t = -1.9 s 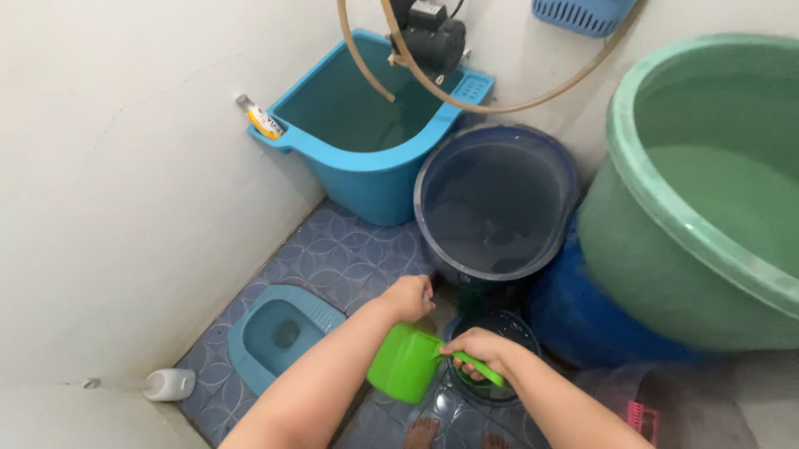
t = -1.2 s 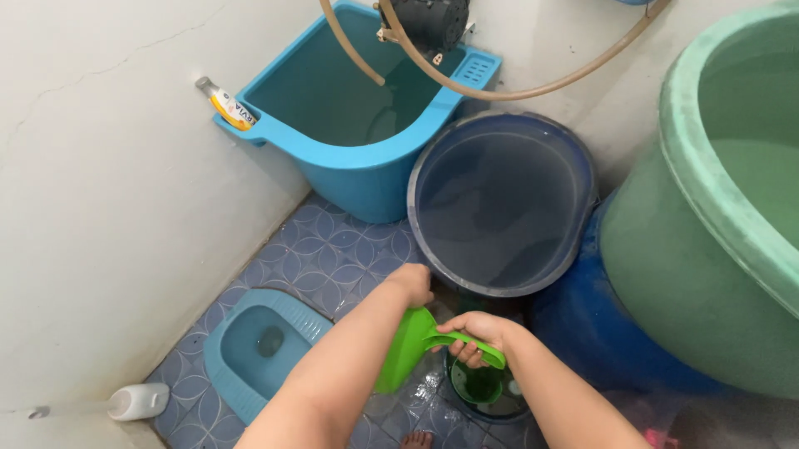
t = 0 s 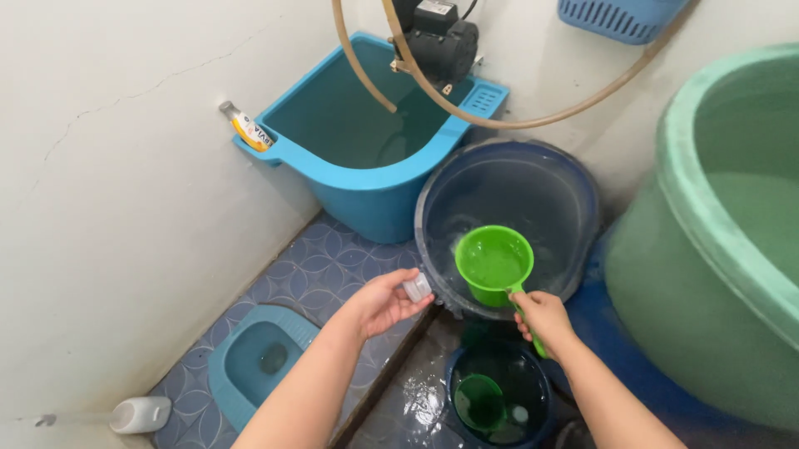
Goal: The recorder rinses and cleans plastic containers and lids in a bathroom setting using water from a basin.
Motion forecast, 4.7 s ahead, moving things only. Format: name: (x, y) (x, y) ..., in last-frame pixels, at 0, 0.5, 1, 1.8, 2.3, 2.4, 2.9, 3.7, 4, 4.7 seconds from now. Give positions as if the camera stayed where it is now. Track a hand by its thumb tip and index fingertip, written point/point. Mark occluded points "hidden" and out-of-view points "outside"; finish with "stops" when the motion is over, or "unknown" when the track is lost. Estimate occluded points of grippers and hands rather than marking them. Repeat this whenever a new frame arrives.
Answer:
bright green plastic water dipper: (494, 266) (541, 273) (561, 284) (552, 279) (560, 267) (560, 267) (547, 266) (549, 266) (550, 265) (555, 264)
small translucent plastic cap: (416, 288) (460, 311) (467, 307) (469, 311) (468, 310) (471, 311) (472, 314) (476, 318) stops
left hand: (413, 271)/(425, 279) (457, 291)/(470, 295) (457, 289)/(473, 298) (450, 287)/(474, 296) (451, 288)/(481, 289) (464, 294)/(486, 293) (482, 339)/(471, 307) (482, 337)/(478, 318) stops
right hand: (511, 293)/(514, 307) (580, 345)/(593, 355) (599, 357)/(613, 367) (594, 357)/(612, 357) (605, 349)/(623, 349) (607, 350)/(623, 348) (600, 350)/(618, 348) (605, 355)/(625, 351) (607, 350)/(627, 346) (610, 352)/(630, 346)

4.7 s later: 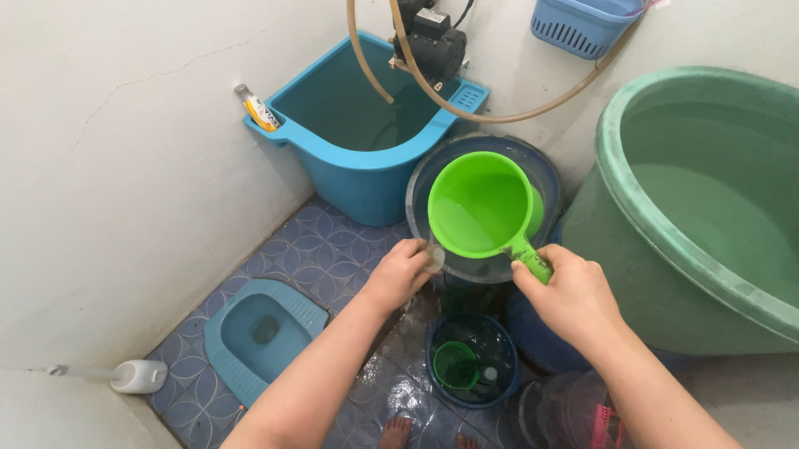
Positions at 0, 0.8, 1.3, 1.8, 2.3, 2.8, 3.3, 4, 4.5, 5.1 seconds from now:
bright green plastic water dipper: (484, 207) (493, 209) (493, 206) (503, 205) (502, 204) (486, 206) (482, 205) (481, 206) (489, 202) (477, 213)
left hand: (433, 273)/(430, 258) (442, 271)/(440, 258) (446, 266)/(443, 251) (446, 266)/(445, 240) (433, 240)/(436, 251) (426, 235)/(440, 247) (431, 239)/(440, 245) (432, 239)/(439, 246) (429, 242)/(430, 250) (433, 262)/(422, 253)
right hand: (517, 266)/(534, 267) (523, 266)/(541, 266) (524, 263)/(541, 263) (535, 266)/(553, 265) (533, 265)/(551, 266) (516, 263)/(535, 266) (511, 263)/(531, 264) (510, 261)/(530, 264) (516, 258)/(535, 259) (499, 264)/(519, 263)

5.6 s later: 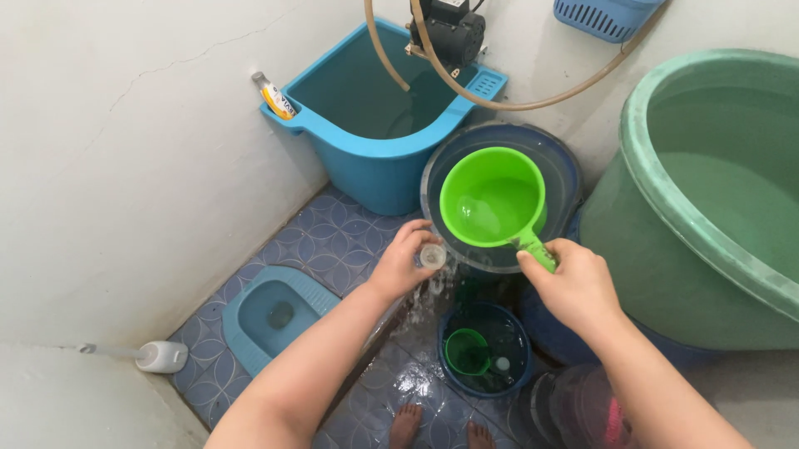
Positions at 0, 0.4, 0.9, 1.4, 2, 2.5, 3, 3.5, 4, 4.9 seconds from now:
bright green plastic water dipper: (493, 200) (500, 199) (512, 200) (539, 181) (539, 172) (551, 175) (553, 170) (545, 165) (539, 165) (541, 170)
small translucent plastic cap: (432, 256) (430, 254) (431, 245) (462, 241) (471, 246) (474, 250) (473, 249) (469, 250) (466, 251) (409, 237)
left hand: (440, 267)/(437, 241) (419, 261)/(435, 236) (429, 253)/(438, 224) (471, 257)/(467, 226) (480, 264)/(477, 233) (482, 263)/(478, 234) (483, 265)/(476, 235) (479, 266)/(472, 236) (477, 267)/(471, 238) (417, 243)/(405, 221)
right hand: (522, 254)/(541, 257) (531, 258)/(550, 261) (544, 263)/(563, 266) (570, 256)/(592, 254) (568, 249)/(594, 245) (584, 256)/(599, 257) (585, 253)/(612, 248) (578, 249)/(604, 244) stops

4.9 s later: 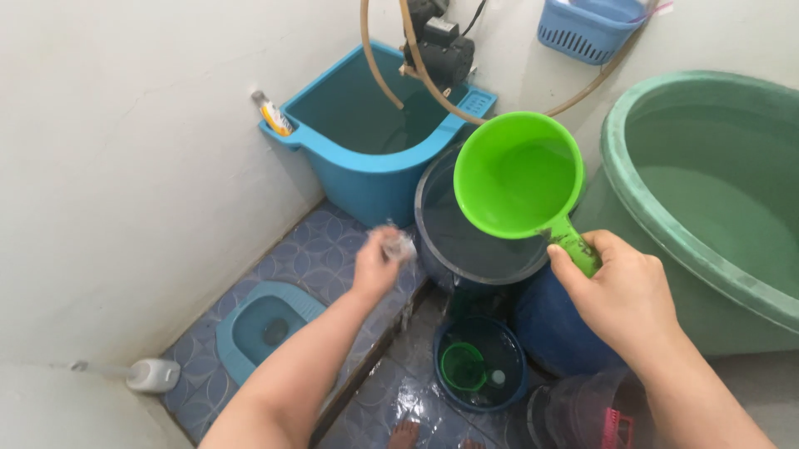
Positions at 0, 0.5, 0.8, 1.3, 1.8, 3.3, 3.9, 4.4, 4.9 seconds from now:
bright green plastic water dipper: (519, 178) (524, 183) (516, 183) (550, 174) (561, 176) (524, 181) (519, 184) (520, 181) (530, 179)
small translucent plastic cap: (398, 247) (387, 235) (407, 235) (445, 208) (455, 225) (458, 251) (457, 249) (458, 249) (416, 241)
left hand: (406, 252)/(395, 231) (381, 224)/(393, 242) (403, 226)/(421, 241) (424, 200)/(451, 211) (456, 241)/(442, 206) (473, 274)/(465, 235) (474, 271)/(463, 234) (474, 272)/(465, 235) (429, 260)/(422, 229)
right hand: (552, 252)/(576, 249) (555, 255)/(580, 251) (550, 256)/(573, 254) (582, 256)/(589, 261) (593, 265)/(602, 266) (562, 266)/(587, 260) (557, 265)/(584, 261) (562, 264)/(586, 260) (570, 262)/(592, 259)

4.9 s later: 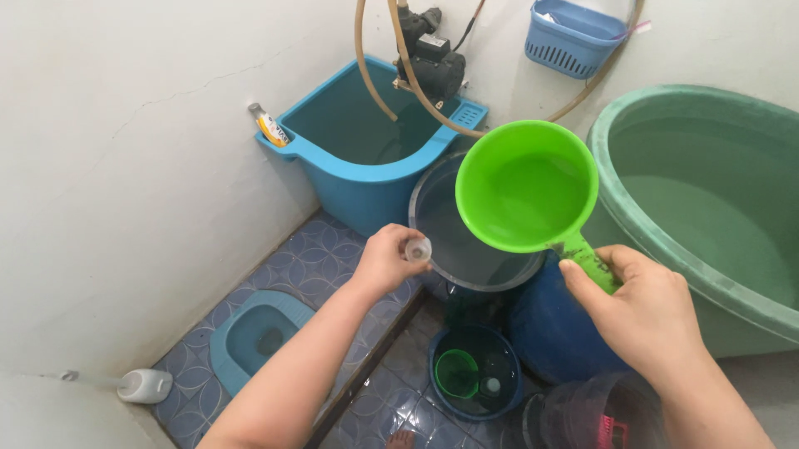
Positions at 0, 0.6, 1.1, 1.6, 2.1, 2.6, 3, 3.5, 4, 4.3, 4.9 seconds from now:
bright green plastic water dipper: (528, 190) (526, 193) (513, 187) (508, 185) (509, 180) (510, 177) (509, 176) (511, 177) (508, 176) (504, 173) (502, 170)
small translucent plastic cap: (417, 249) (400, 209) (434, 247) (445, 256) (450, 259) (450, 260) (447, 260) (403, 257) (390, 217) (430, 241) (449, 251)
left hand: (429, 269)/(423, 238) (401, 244)/(414, 224) (447, 267)/(437, 233) (458, 278)/(451, 244) (461, 280)/(453, 246) (462, 282)/(456, 248) (460, 281)/(453, 246) (412, 274)/(404, 251) (401, 247)/(406, 236) (440, 262)/(428, 209) (460, 272)/(443, 217)
right hand: (567, 270)/(589, 267) (566, 272)/(587, 269) (551, 266)/(576, 260) (546, 259)/(571, 254) (547, 257)/(574, 250) (548, 255)/(576, 247) (548, 255)/(576, 247) (549, 256)/(575, 250) (548, 254)/(573, 248) (543, 250)/(568, 243) (540, 248)/(567, 240)

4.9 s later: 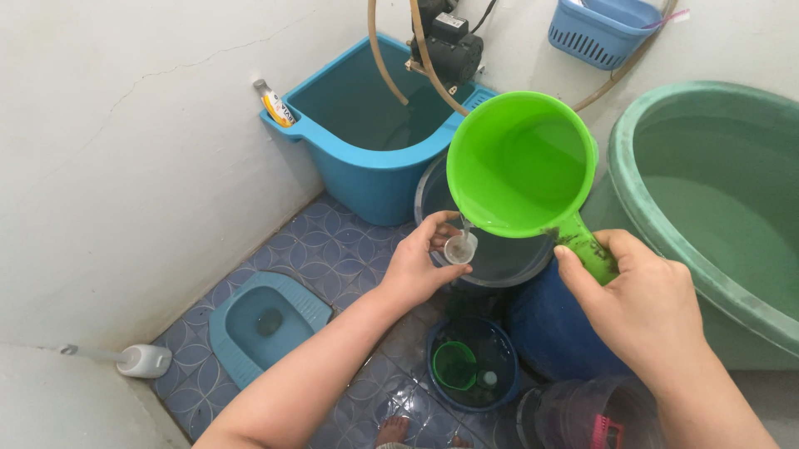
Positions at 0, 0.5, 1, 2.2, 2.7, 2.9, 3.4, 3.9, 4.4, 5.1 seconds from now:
small translucent plastic cap: (459, 248) (438, 259) (426, 206) (466, 251) (439, 252) (422, 252) (426, 203) (455, 244) (460, 252) (435, 246)
left hand: (470, 271)/(456, 214) (444, 274)/(435, 247) (424, 242)/(437, 222) (474, 276)/(465, 237) (447, 271)/(438, 241) (427, 270)/(424, 238) (420, 241)/(434, 220) (461, 266)/(457, 229) (467, 276)/(463, 238) (444, 267)/(434, 235)

